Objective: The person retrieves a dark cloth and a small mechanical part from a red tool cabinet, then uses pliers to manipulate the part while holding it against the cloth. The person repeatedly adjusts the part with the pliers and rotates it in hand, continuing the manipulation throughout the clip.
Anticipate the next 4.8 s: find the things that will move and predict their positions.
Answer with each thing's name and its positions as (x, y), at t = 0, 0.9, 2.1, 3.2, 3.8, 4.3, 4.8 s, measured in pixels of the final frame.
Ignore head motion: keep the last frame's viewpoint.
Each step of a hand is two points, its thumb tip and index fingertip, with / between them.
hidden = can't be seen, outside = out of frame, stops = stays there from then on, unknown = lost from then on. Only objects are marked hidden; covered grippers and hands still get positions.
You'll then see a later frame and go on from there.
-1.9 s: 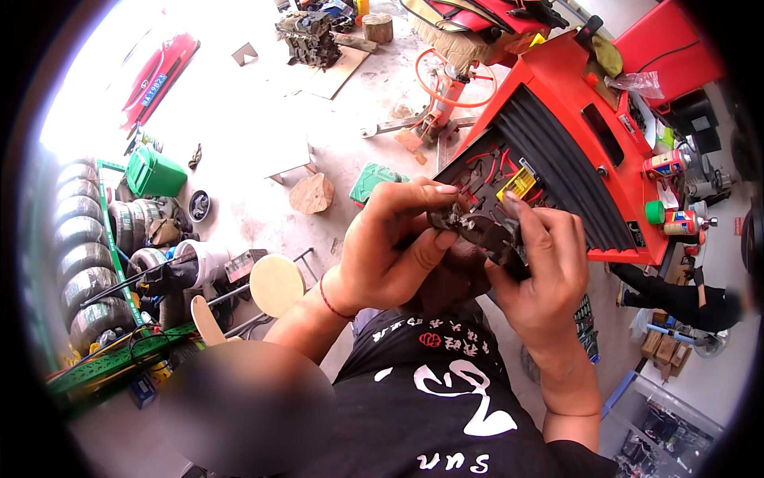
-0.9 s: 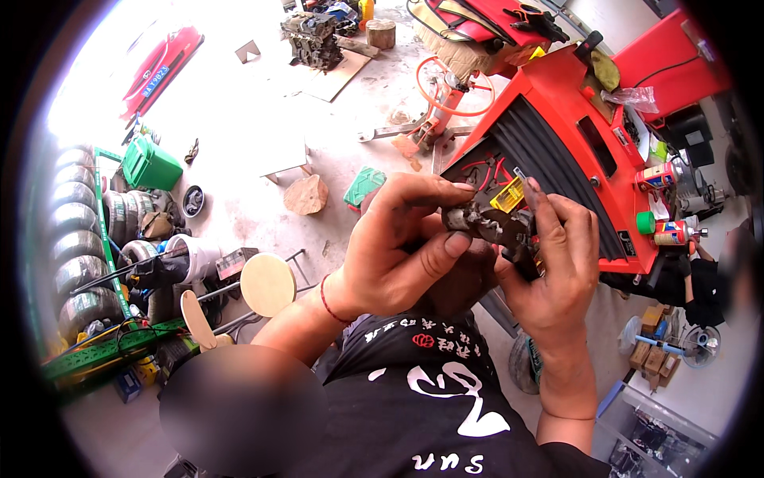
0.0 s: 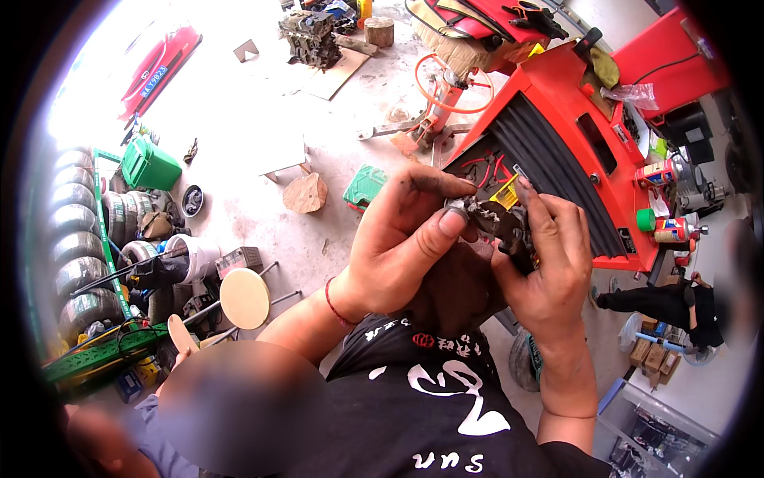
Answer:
small metal mechanical part: (458, 209) (488, 218) (464, 215) (468, 236) (477, 239) (454, 163) (506, 264)
dark brown cloth: (456, 289) (471, 274) (434, 294) (444, 286) (435, 248) (435, 275) (533, 249)
black-handled cutting pliers: (510, 228) (577, 221) (538, 230) (522, 248) (523, 251) (509, 240) (598, 232)
left hand: (454, 218)/(456, 183) (479, 235)/(486, 197) (464, 235)/(482, 193) (477, 268)/(462, 215) (481, 266)/(466, 220) (450, 172)/(460, 158) (500, 281)/(506, 248)
right hand: (505, 250)/(526, 181) (526, 249)/(529, 211) (546, 245)/(521, 223) (525, 269)/(526, 202) (535, 274)/(535, 203) (480, 264)/(489, 241) (573, 247)/(575, 226)

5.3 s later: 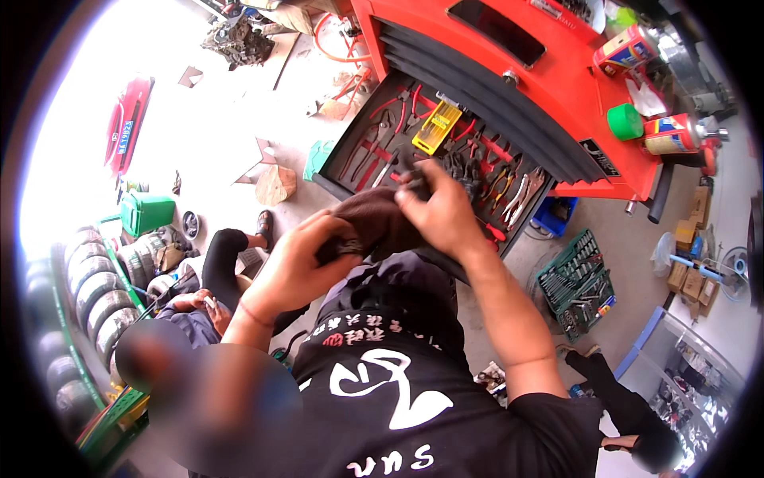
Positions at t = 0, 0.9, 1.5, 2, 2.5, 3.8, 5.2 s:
small metal mechanical part: (349, 246) hidden hidden hidden hidden hidden (295, 219)
dark brown cloth: (372, 222) (360, 205) (415, 221) (349, 197) (311, 262) (298, 283) (327, 226)
small white box: hidden hidden hidden (359, 114) (391, 100) outside outside
left hand: (352, 261)/(347, 235) (384, 271)/(394, 221) (370, 227)/(362, 142) (311, 178)/(291, 136) (261, 238)/(261, 225) (253, 263)/(255, 252) (296, 235)/(290, 199)
right hand: (404, 192)/(409, 178) (358, 209)/(350, 184) (362, 211)/(355, 170) (346, 208)/(350, 187) (382, 117)/(403, 108) outside (323, 236)/(327, 176)

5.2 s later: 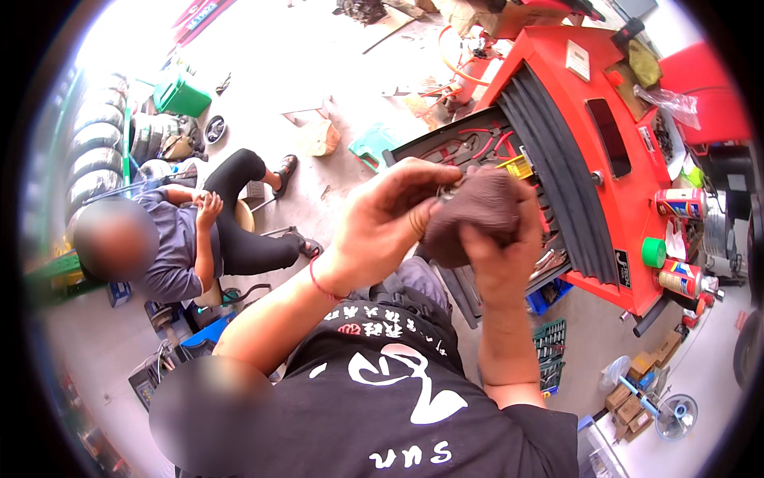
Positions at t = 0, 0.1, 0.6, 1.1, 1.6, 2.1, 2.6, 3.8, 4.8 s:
small metal mechanical part: (446, 192) (448, 200) (465, 208) (401, 191) (465, 236) (461, 295) (472, 382) (514, 419) (516, 390)
dark brown cloth: (472, 215) (480, 217) (485, 212) (420, 243) (467, 271) (435, 353) (431, 425) (470, 454) (474, 435)
black-handled cutting pliers: hidden hidden hidden (508, 256) (519, 259) (503, 318) (507, 408) (536, 422) (537, 416)
left hand: (439, 206)/(452, 173) (441, 214)/(456, 183) (462, 224)/(478, 187) (405, 201)/(403, 185) (459, 245)/(463, 226) (459, 268)/(481, 299) (456, 384)/(477, 374) (503, 433)/(539, 407) (501, 404)/(535, 373)
right hand: (463, 221)/(491, 177) (477, 218)/(497, 182) (486, 200)/(486, 177) (498, 252)/(520, 253) (506, 267)/(520, 254) (491, 364)/(529, 333) (521, 438)/(522, 442) (523, 443)/(544, 454) (529, 429)/(539, 451)

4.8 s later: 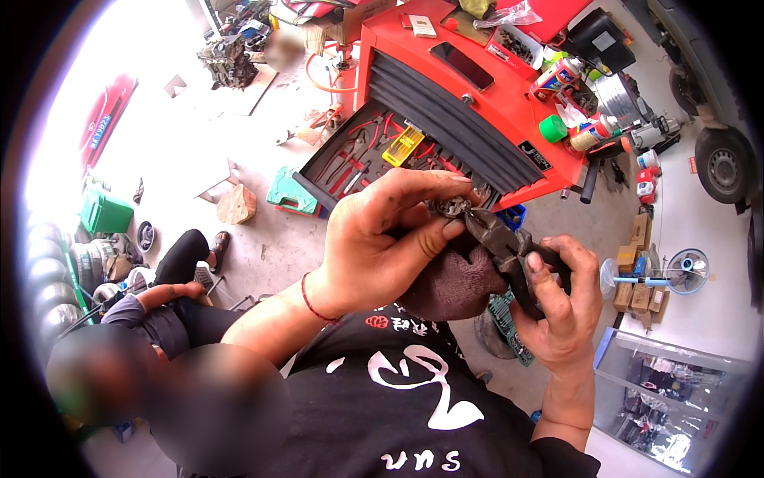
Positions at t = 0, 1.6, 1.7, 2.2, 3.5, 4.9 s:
small metal mechanical part: (451, 207) (455, 195) (457, 201) (451, 203) (437, 224) (453, 224)
dark brown cloth: (454, 281) (439, 295) (438, 298) (432, 285) (401, 289) (418, 295)
black-handled cutting pliers: (509, 249) (517, 230) (516, 225) (509, 226) (489, 244) (500, 248)
left hand: (452, 231)/(453, 181) (455, 225)/(470, 170) (455, 233)/(471, 177) (444, 231)/(455, 174) (418, 239)/(434, 203) (452, 236)/(470, 202)
right hand: (523, 284)/(528, 256) (514, 284)/(545, 217) (544, 279)/(551, 218) (548, 294)/(542, 220) (533, 284)/(516, 237) (533, 285)/(522, 238)

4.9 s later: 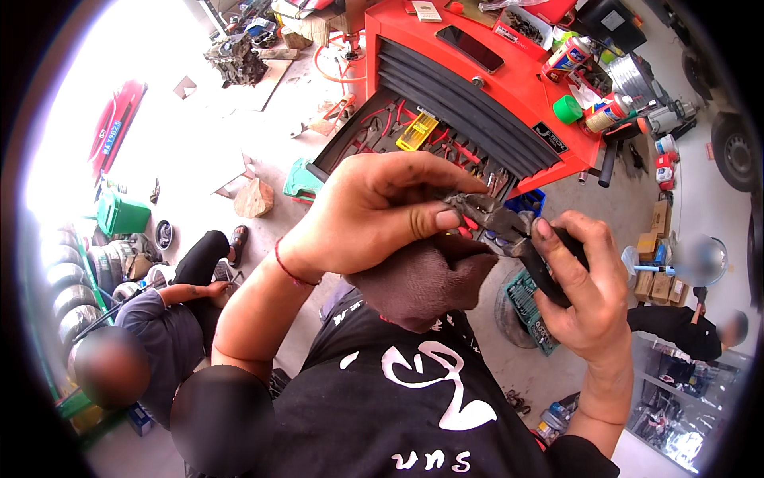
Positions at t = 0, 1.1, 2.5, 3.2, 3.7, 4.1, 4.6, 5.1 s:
small metal mechanical part: (460, 204) (460, 180) (461, 184) (449, 181) (465, 183) (457, 183) (458, 183) (450, 178)
dark brown cloth: (424, 281) (425, 270) (435, 276) (427, 271) (443, 273) (438, 266) (432, 274) (447, 270)
black-handled cutting pliers: (513, 231) (515, 216) (526, 216) (513, 220) (520, 228) (513, 215) (510, 215) (503, 213)
left hand: (458, 217)/(477, 181) (449, 184)/(474, 161) (447, 191)/(471, 169) (442, 193)/(459, 165) (455, 199)/(469, 161) (451, 206)/(463, 157) (445, 195)/(463, 159) (452, 193)/(457, 168)
right hand: (549, 271)/(535, 219) (522, 273)/(537, 203) (559, 282)/(557, 208) (555, 270)/(538, 210) (530, 285)/(526, 216) (531, 272)/(541, 203) (534, 270)/(536, 201) (518, 263)/(522, 204)

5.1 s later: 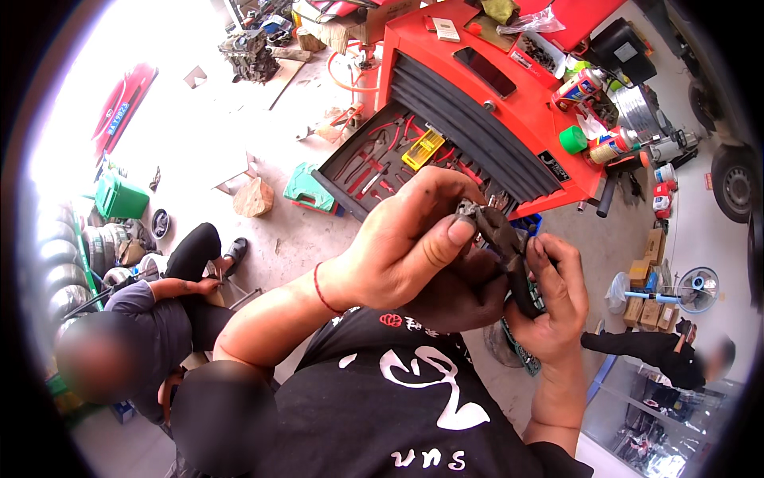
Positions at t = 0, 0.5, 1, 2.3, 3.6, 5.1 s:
small metal mechanical part: (467, 212) (443, 173) (453, 184) (453, 206) (453, 220) (484, 274)
dark brown cloth: (456, 296) (434, 281) (433, 301) (442, 300) (438, 306) (440, 363)
black-handled cutting pliers: (507, 244) (578, 224) (506, 222) (501, 241) (495, 248) (518, 269)
left hand: (468, 228)/(472, 201) (426, 146)/(476, 171) (442, 183)/(457, 165) (448, 233)/(455, 184) (446, 244)/(455, 198) (468, 285)/(483, 237)
right hand: (516, 289)/(527, 239) (541, 270)/(573, 218) (505, 284)/(531, 223) (510, 295)/(529, 237) (505, 290)/(521, 244) (487, 321)/(500, 253)

